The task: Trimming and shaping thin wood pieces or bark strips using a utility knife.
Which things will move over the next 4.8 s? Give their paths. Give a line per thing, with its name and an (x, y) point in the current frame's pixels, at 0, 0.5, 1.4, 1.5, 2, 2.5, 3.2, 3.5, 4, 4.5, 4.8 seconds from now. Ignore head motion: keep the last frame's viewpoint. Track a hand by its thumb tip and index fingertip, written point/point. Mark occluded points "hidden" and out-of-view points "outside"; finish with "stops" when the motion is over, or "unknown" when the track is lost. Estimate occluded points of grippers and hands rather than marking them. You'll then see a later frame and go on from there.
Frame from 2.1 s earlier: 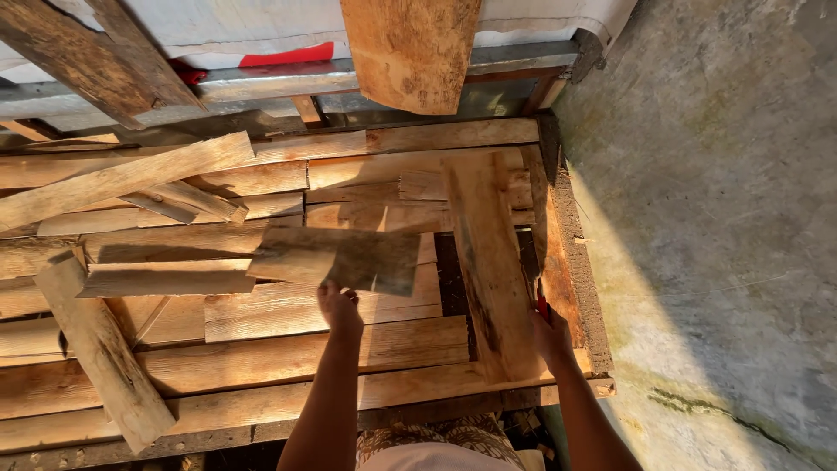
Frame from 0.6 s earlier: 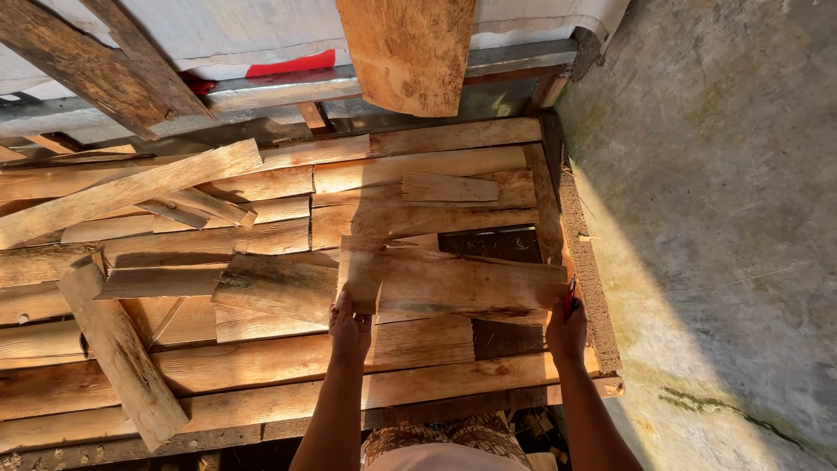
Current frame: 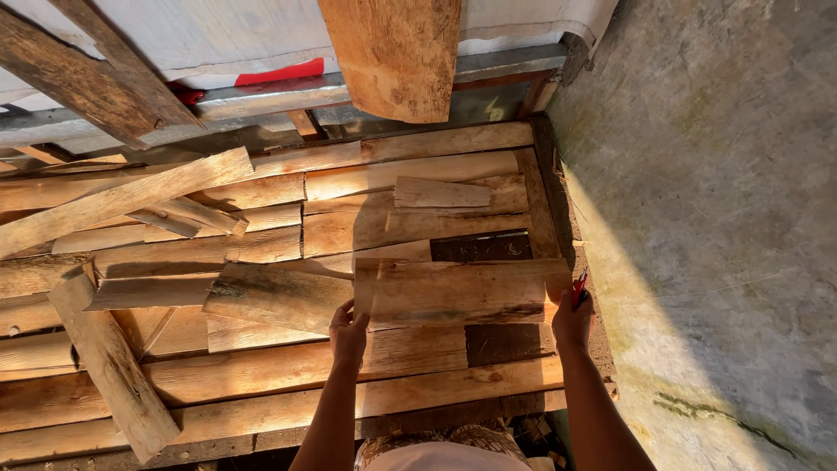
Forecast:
red utility knife: (578, 290) (580, 287) (507, 300) (500, 306) (498, 322) (503, 319) (504, 312) (523, 304) (536, 281) (522, 281) (522, 281)
long wide wood sheet with dark streak: (463, 292) (445, 274) (429, 298) (419, 306) (422, 288) (433, 272) (435, 267) stops
left hand: (366, 312)/(359, 299) (363, 288)/(366, 281) (413, 268)/(416, 250) (415, 276)/(418, 257) (425, 300)/(412, 255) (427, 311)/(420, 259) (420, 311)/(424, 246) stops
right hand: (566, 289)/(569, 293) (561, 289)/(558, 292) (502, 286)/(496, 277) (494, 293)/(490, 292) (492, 309)/(494, 306) (498, 304)/(499, 305) (499, 297)/(497, 300) (515, 296)/(503, 303) (534, 279)/(540, 278) (519, 282)/(535, 274) (519, 283)/(534, 275)

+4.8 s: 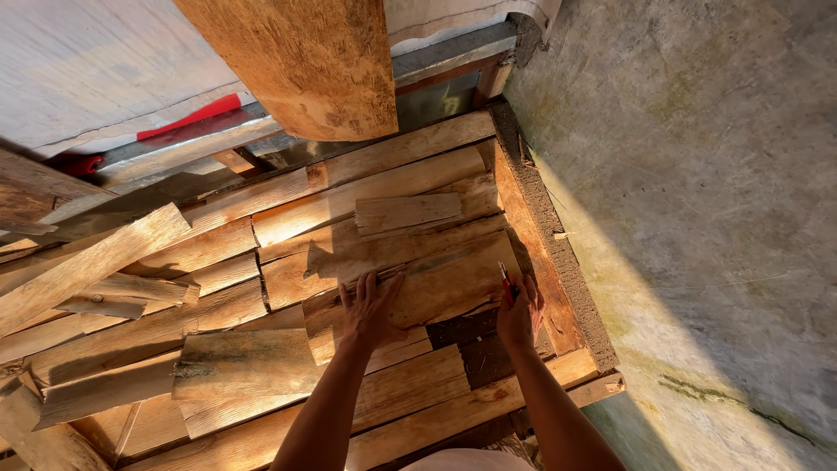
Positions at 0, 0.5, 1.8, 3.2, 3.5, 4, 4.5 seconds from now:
red utility knife: (507, 287) (519, 287) (523, 233) (494, 168) (493, 159) stops
left hand: (409, 343)/(400, 272) (432, 300)/(410, 259) (467, 200)/(454, 172) (464, 193)/(452, 162) stops
right hand: (505, 290)/(519, 277) (515, 293)/(526, 276) (515, 229)/(519, 227) (498, 183)/(494, 158) (500, 188)/(498, 151) (505, 188)/(493, 156) (502, 187)/(495, 157)

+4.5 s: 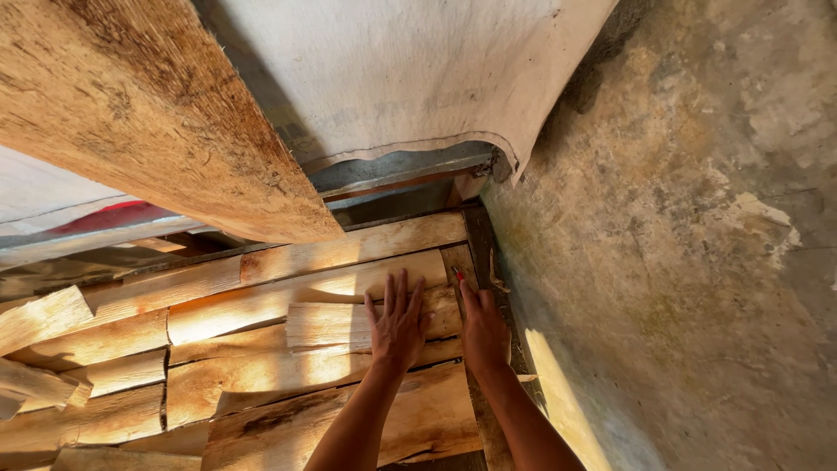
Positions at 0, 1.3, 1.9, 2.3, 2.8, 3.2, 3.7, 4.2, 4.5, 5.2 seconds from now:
red utility knife: (460, 281) (462, 294) (445, 273) (440, 274) (457, 267) (470, 263) (480, 305) (462, 310) stops
left hand: (432, 311)/(420, 277) (434, 314)/(424, 278) (435, 316)/(426, 279) (436, 315)/(426, 279) (435, 315)/(427, 277) (431, 316)/(438, 286) stops
right hand: (472, 313)/(467, 279) (460, 308)/(472, 301) (446, 284)/(454, 277) (444, 285)/(453, 278) (460, 282)/(468, 282) (466, 275)/(470, 272) (482, 323)/(489, 289) (465, 335)/(467, 296) stops

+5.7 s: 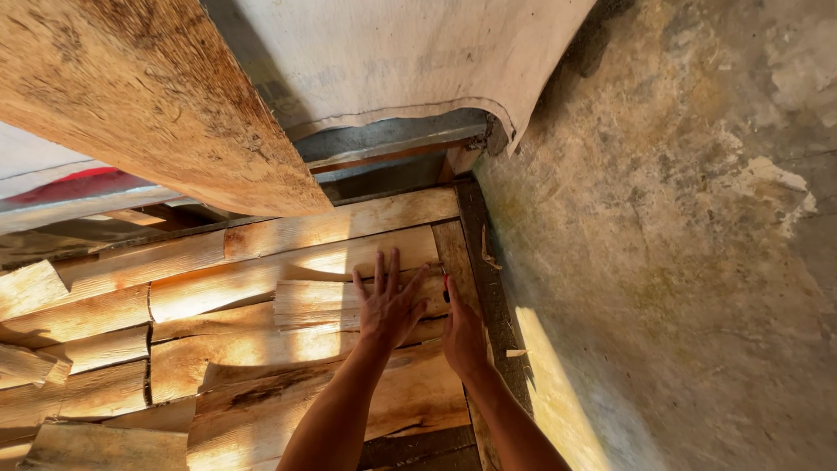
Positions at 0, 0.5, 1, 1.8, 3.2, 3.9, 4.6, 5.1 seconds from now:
red utility knife: (447, 288) (447, 287) (445, 286) (448, 295) (454, 326) (456, 305) (448, 289) (447, 294)
right hand: (450, 314)/(455, 277) (449, 311)/(452, 273) (446, 310)/(452, 269) (448, 320)/(454, 279) (459, 355)/(461, 312) (459, 330)/(467, 288) (450, 308)/(455, 272) (449, 319)/(455, 279)

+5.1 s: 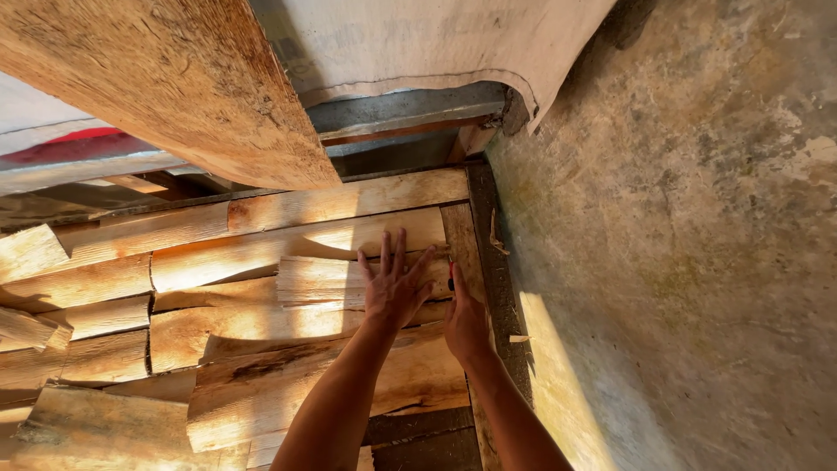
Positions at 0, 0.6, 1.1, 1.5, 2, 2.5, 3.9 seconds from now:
red utility knife: (451, 275) (454, 283) (454, 292) (457, 304) (459, 314) (459, 323) (453, 275)
right hand: (453, 300)/(461, 260) (453, 311)/(462, 270) (455, 321)/(462, 279) (458, 330)/(463, 288) (461, 341)/(464, 299) (462, 345)/(464, 307) (451, 293)/(458, 255)

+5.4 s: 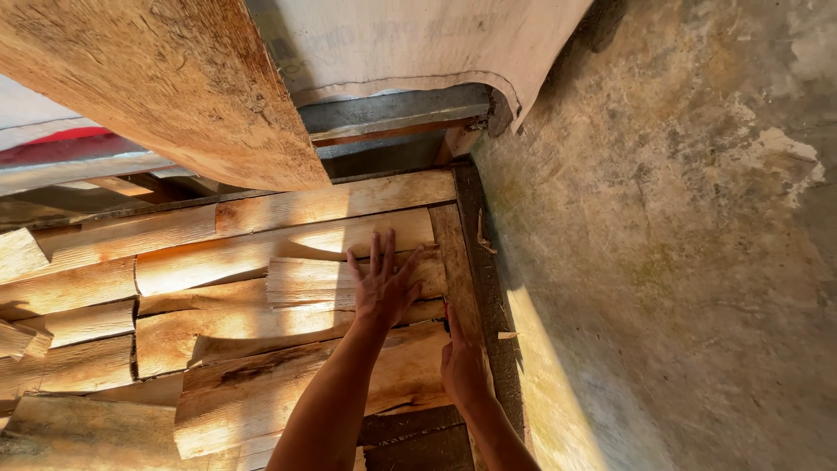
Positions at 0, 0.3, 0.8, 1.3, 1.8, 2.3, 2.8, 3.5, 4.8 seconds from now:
red utility knife: (447, 318) (447, 319) (452, 290) (440, 264) (436, 266) (437, 277) (441, 280) (444, 307) (440, 266)
right hand: (451, 344)/(453, 304) (453, 349)/(453, 305) (451, 309)/(458, 272) (442, 285)/(446, 250) (437, 287)/(444, 248) (437, 300)/(445, 261) (442, 306)/(447, 265) (447, 334)/(450, 293) (440, 286)/(447, 251)

